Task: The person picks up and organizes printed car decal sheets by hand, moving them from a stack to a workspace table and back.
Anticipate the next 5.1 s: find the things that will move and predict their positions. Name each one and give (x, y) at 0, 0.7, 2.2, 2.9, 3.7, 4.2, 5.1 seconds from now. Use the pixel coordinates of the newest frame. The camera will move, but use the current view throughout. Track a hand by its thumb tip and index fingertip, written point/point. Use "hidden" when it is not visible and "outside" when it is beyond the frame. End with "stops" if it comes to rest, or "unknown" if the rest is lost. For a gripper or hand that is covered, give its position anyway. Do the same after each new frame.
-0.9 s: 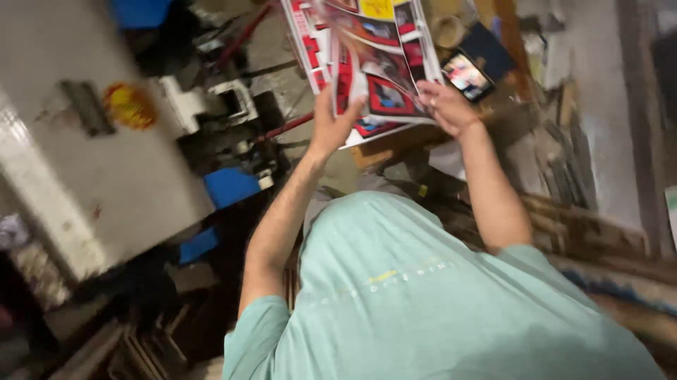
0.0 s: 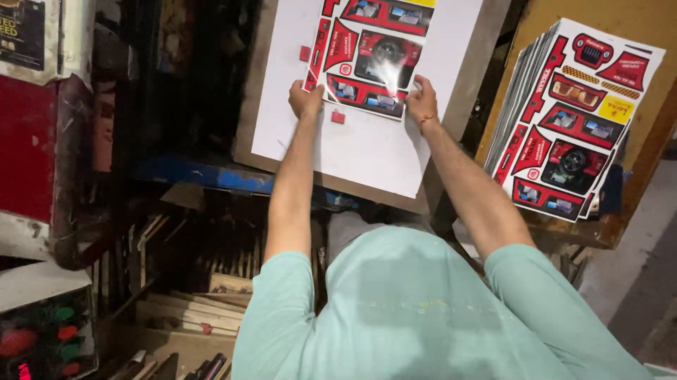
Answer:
red car decal sheet: (577, 121) (579, 151) (390, 48) (321, 26) hidden hidden hidden
red car decal sheet: hidden hidden (597, 125) (597, 125) (590, 138) (577, 147) (372, 46)
left hand: (320, 85)/(310, 85) (381, 148)/(373, 137) (334, 97)/(328, 90) (282, 102)/(271, 100) (464, 190)/(465, 179) (549, 178)/(544, 146) (330, 87)/(319, 88)
right hand: (414, 95)/(416, 75) (487, 186)/(513, 183) (429, 103)/(436, 84) (475, 119)/(484, 113) (478, 173)/(490, 173) (574, 200)/(575, 187) (416, 96)/(416, 80)

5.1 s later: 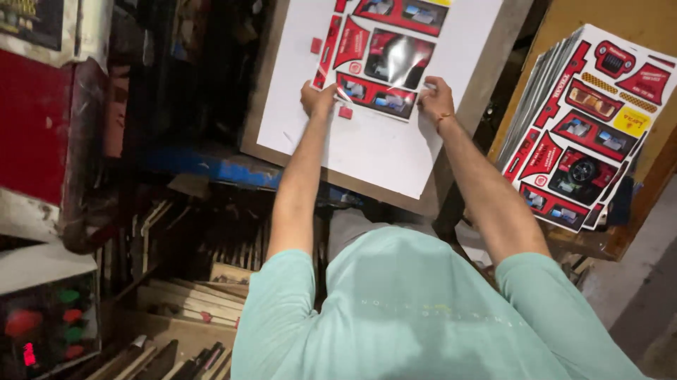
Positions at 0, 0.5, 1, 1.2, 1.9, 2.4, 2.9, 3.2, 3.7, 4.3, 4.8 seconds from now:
red car decal sheet: (383, 44) (314, 11) (314, 11) (314, 11) (314, 11) hidden hidden hidden hidden hidden hidden
red car decal sheet: (590, 129) (612, 160) (612, 160) (608, 156) (498, 91) (386, 53) (344, 40) (344, 40) (344, 40) (344, 40) hidden
red car decal sheet: hidden hidden hidden hidden (589, 136) (589, 136) (587, 149) (577, 159) (566, 139) (537, 129) (367, 68)
left hand: (336, 84)/(324, 84) (371, 132)/(360, 123) (514, 222)/(516, 210) (541, 182)/(539, 168) (396, 126)/(392, 113) (329, 90)/(317, 88) (370, 161)/(356, 138) (489, 199)/(485, 185) (485, 177)/(486, 166) (472, 159)/(468, 139) (313, 102)/(300, 102)
right hand: (424, 96)/(424, 79) (505, 185)/(537, 185) (513, 184)/(518, 189) (557, 194)/(560, 186) (501, 156)/(511, 127) (426, 102)/(430, 85) (516, 195)/(558, 162) (517, 205)/(574, 191) (516, 222)/(551, 200) (550, 201)/(556, 171) (410, 110)/(418, 91)

